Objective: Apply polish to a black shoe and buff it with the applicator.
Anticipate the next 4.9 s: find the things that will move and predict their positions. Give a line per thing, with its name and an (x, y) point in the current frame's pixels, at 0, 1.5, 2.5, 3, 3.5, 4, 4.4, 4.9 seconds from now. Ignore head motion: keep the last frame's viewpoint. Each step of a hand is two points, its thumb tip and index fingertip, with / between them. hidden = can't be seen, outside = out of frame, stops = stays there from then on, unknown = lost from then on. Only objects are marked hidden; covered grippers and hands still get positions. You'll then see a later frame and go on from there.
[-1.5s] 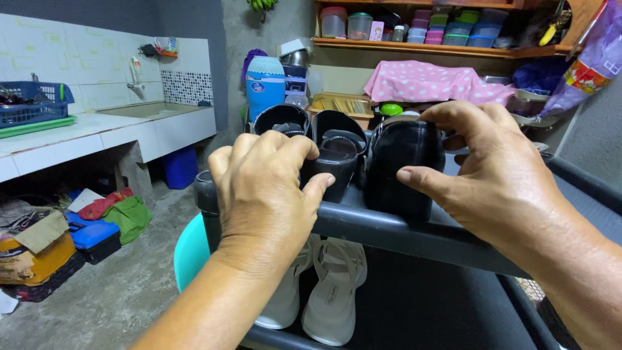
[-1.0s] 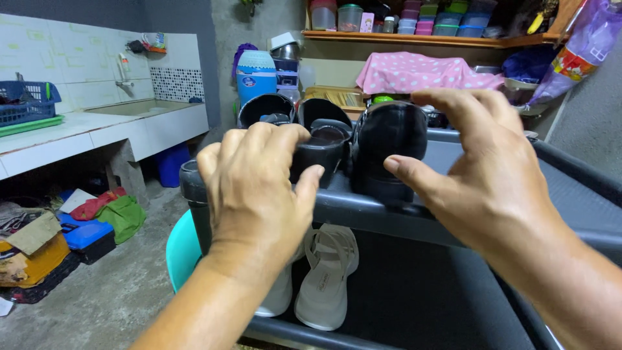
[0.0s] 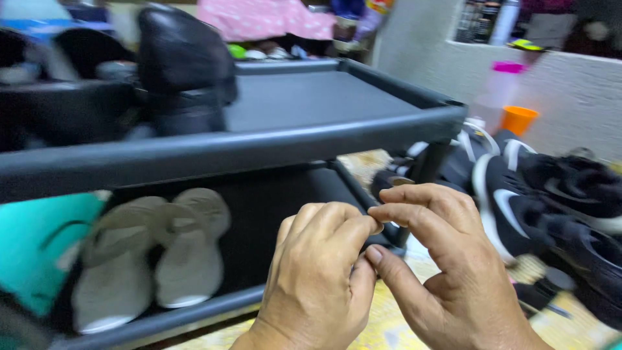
black Mary Jane shoe with buckle strap: (392, 181) (392, 181) (515, 232) (495, 319) outside outside outside outside
black shoe polish applicator bottle: (539, 292) (570, 307) (607, 294) (595, 326) outside outside outside outside
small black bottle cap: hidden (490, 265) (506, 276) stops
left hand: (362, 260)/(373, 231) (482, 274)/(467, 259) (499, 220)/(497, 207) outside/(557, 344) outside outside outside (476, 323)/(491, 339)
right hand: (375, 254)/(377, 218) (543, 337)/(526, 319) (564, 311)/(546, 285) (551, 332)/(540, 309) outside/(540, 344) outside outside outside/(579, 346)

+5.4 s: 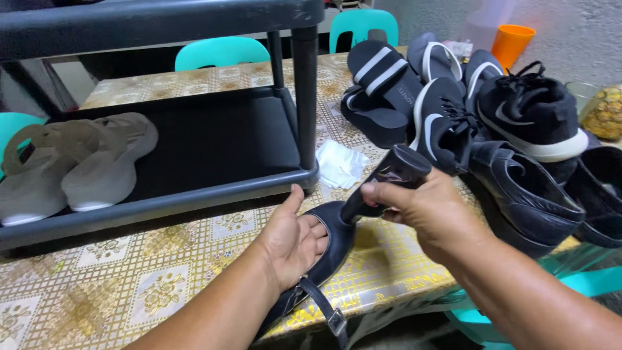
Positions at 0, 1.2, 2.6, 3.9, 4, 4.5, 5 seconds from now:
black shoe polish applicator bottle: (387, 183) (397, 243) (398, 225) (367, 199) (361, 192) (366, 199) (383, 231)
left hand: (296, 184)/(330, 219) (286, 184)/(326, 222) (284, 184)/(326, 219) (279, 184)/(325, 222) stops
right hand: (369, 190)/(378, 182) (368, 256)/(375, 239) (371, 240)/(377, 228) (343, 217)/(349, 203) (338, 210)/(343, 195) (341, 219)/(344, 199) (359, 251)/(358, 222)

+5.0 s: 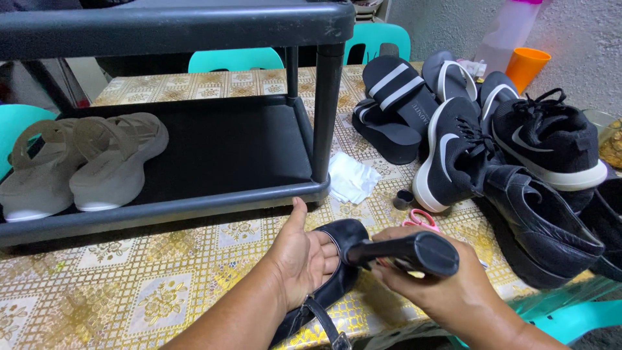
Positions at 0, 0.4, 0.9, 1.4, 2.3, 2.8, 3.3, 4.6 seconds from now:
black shoe polish applicator bottle: (403, 254) (378, 218) (407, 271) (388, 197) (419, 223) (431, 247) (413, 250) (395, 305)
left hand: (295, 196)/(346, 240) (295, 196)/(340, 241) (294, 197)/(333, 240) (294, 192)/(351, 233) (296, 196)/(340, 238) (298, 197)/(337, 240) (296, 196)/(334, 238) (297, 194)/(342, 238)
right hand: (378, 272)/(378, 242) (352, 237)/(353, 216) (380, 287)/(378, 253) (363, 219)/(372, 208) (393, 237)/(403, 229) (411, 257)/(418, 250) (380, 262)/(393, 254) (366, 323)/(374, 290)

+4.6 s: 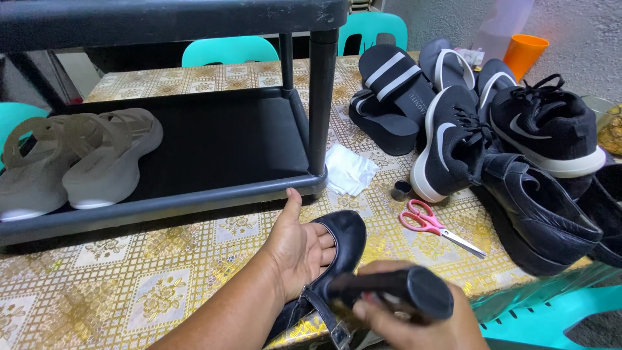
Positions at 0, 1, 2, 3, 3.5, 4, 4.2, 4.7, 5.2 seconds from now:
black Mary Jane shoe with buckle strap: (323, 270) (298, 285) (276, 284) (282, 285) (283, 284) (284, 286) (286, 284) (286, 286) (292, 284)
black shoe polish applicator bottle: (391, 292) (426, 227) (369, 241) (377, 226) (414, 214) (423, 222) (420, 220) (433, 237) (384, 236)
left hand: (291, 185)/(337, 228) (305, 186)/(338, 255) (286, 186)/(322, 253) (287, 192)/(324, 259) (288, 189)/(318, 251) (290, 192)/(324, 255) (291, 192)/(316, 250) (334, 232)/(295, 296) (280, 213)/(294, 250)
right hand: (362, 310)/(369, 278) (400, 242)/(411, 228) (342, 267)/(349, 254) (353, 250)/(357, 239) (394, 224)/(401, 214) (407, 230)/(414, 243) (405, 224)/(410, 223) (419, 243)/(417, 244) (373, 245)/(383, 256)

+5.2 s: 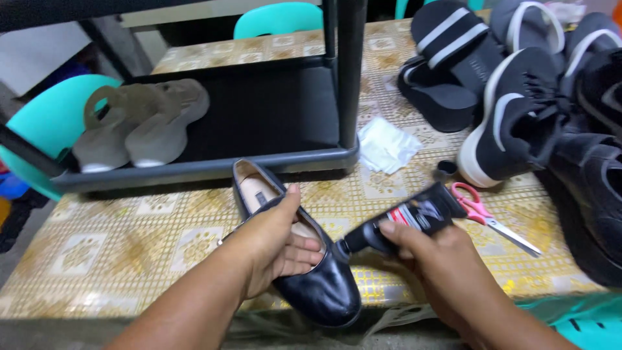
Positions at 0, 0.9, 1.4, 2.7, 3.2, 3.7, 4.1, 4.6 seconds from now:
black Mary Jane shoe with buckle strap: (301, 258) (307, 255) (309, 251) (314, 251) (314, 247) (302, 247) (311, 245) (297, 249)
black shoe polish applicator bottle: (403, 222) (425, 229) (403, 207) (427, 242) (436, 213) (359, 171) (447, 233) (366, 181)
left hand: (293, 187)/(309, 226) (333, 208)/(326, 244) (312, 181)/(336, 244) (314, 179)/(335, 245) (288, 186)/(343, 231) (269, 195)/(319, 227) (274, 191)/(326, 217) (255, 201)/(298, 213)
right hand: (390, 230)/(400, 243) (406, 245)/(408, 236) (381, 220)/(386, 215) (406, 253)/(413, 251) (407, 237)/(421, 229) (339, 197)/(344, 185) (420, 267)/(429, 239) (345, 208)/(351, 194)

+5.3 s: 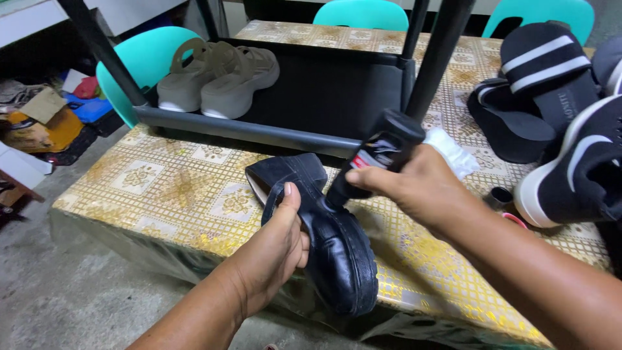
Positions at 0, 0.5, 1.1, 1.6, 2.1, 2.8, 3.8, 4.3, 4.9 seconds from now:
black Mary Jane shoe with buckle strap: (321, 233) (337, 241) (338, 242) (345, 249) (344, 250) (351, 252) (327, 240) (315, 228) (313, 220)
black shoe polish applicator bottle: (376, 157) (459, 222) (397, 169) (400, 174) (382, 146) (391, 144) (427, 160) (403, 210) (402, 206)
left hand: (292, 179)/(329, 198) (308, 179)/(326, 192) (298, 176)/(329, 188) (302, 173)/(340, 202) (293, 166)/(343, 197) (299, 165)/(361, 197) (295, 148)/(354, 201) (316, 144)/(350, 190) (326, 150)/(346, 186)
right hand: (354, 179)/(360, 177) (429, 246)/(442, 241) (371, 188)/(377, 178) (374, 192)/(381, 186) (357, 161)/(365, 155) (364, 162)/(375, 150) (400, 173)/(411, 172) (373, 233)/(380, 218) (372, 224)/(378, 214)

